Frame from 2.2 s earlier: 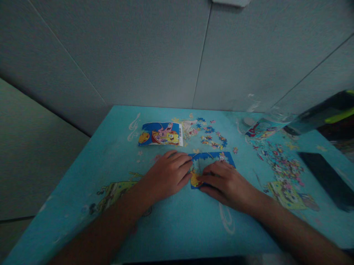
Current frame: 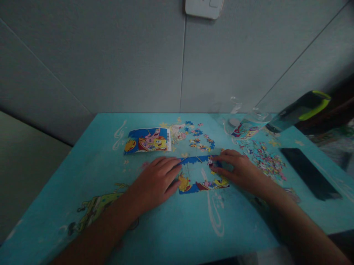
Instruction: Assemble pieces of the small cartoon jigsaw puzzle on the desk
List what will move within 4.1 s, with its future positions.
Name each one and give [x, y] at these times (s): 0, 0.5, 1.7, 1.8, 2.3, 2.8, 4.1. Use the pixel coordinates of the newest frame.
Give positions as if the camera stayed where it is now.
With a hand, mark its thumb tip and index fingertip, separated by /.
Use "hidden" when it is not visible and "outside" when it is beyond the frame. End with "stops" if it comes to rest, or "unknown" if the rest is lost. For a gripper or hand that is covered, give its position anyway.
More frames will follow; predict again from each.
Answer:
small orange and yellow jigsaw piece: hidden [192, 145] [191, 143] [191, 143] [191, 165] [183, 175] [181, 174]
right hand: [215, 168]/[210, 160] [210, 176]/[204, 169] [194, 145]/[194, 143] [194, 145]/[195, 144] [193, 164]/[194, 166] [189, 174]/[185, 175] [188, 173]/[185, 172]

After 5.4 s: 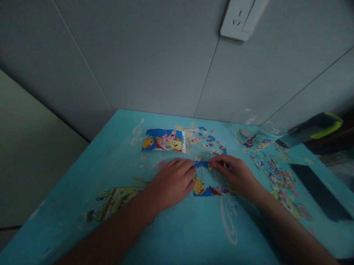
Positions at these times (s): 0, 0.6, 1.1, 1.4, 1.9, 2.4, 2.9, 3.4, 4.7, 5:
small orange and yellow jigsaw piece: [210, 166] [236, 148] [234, 150] stops
small pink and red jigsaw piece: [235, 159] [235, 159] [235, 159] [234, 159] [236, 158] [227, 177] [224, 180] [220, 179] [223, 166] [224, 163]
right hand: [213, 164]/[208, 163] [237, 148]/[234, 146] [240, 145]/[236, 144] [234, 161]/[233, 160] [234, 160]/[234, 160] [230, 179]/[224, 181] [226, 181]/[220, 183] [224, 181]/[218, 182] [225, 165]/[220, 166] [227, 161]/[222, 160]

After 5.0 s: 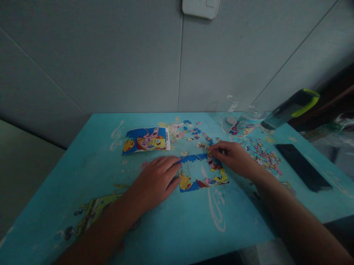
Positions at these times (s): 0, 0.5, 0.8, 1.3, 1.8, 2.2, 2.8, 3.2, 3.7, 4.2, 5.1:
small pink and red jigsaw piece: [210, 154] [219, 143] [223, 141] [218, 145] stops
small yellow and blue jigsaw piece: hidden hidden hidden hidden hidden hidden [217, 144] [203, 161] [188, 171] stops
right hand: [213, 152]/[208, 152] [222, 143]/[218, 141] [226, 141]/[222, 138] [221, 143]/[218, 141] [227, 141]/[223, 139] [222, 141]/[220, 140] [220, 144]/[216, 140] [205, 165]/[199, 161] [191, 170]/[186, 168] [190, 170]/[184, 168] [189, 171]/[182, 168]

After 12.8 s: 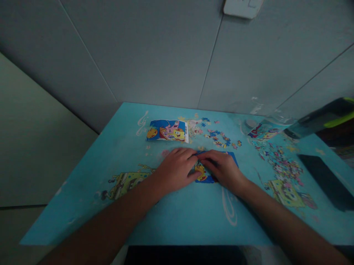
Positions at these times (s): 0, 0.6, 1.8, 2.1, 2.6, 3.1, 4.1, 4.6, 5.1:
small yellow and red jigsaw piece: [199, 163] [200, 162] [200, 170] stops
small white multicolored jigsaw piece: hidden hidden hidden hidden hidden [208, 136] [241, 158] [239, 155] [239, 153]
right hand: [203, 161]/[197, 160] [205, 163]/[198, 160] [208, 173]/[202, 179] [213, 169]/[203, 170] [219, 142]/[214, 140] [208, 137]/[209, 139] [242, 159]/[236, 158] [242, 155]/[237, 154] [243, 154]/[237, 152]

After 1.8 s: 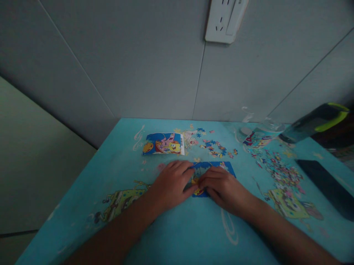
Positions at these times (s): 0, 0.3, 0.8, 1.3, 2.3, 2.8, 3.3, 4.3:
small white multicolored jigsaw piece: hidden hidden hidden [204, 146] [237, 167] [236, 163] [236, 162] [232, 168]
right hand: [205, 186]/[199, 192] [210, 181]/[200, 183] [215, 152]/[210, 150] [204, 147]/[205, 149] [238, 168]/[233, 167] [239, 164]/[235, 163] [240, 162]/[234, 161] [236, 168]/[231, 169]

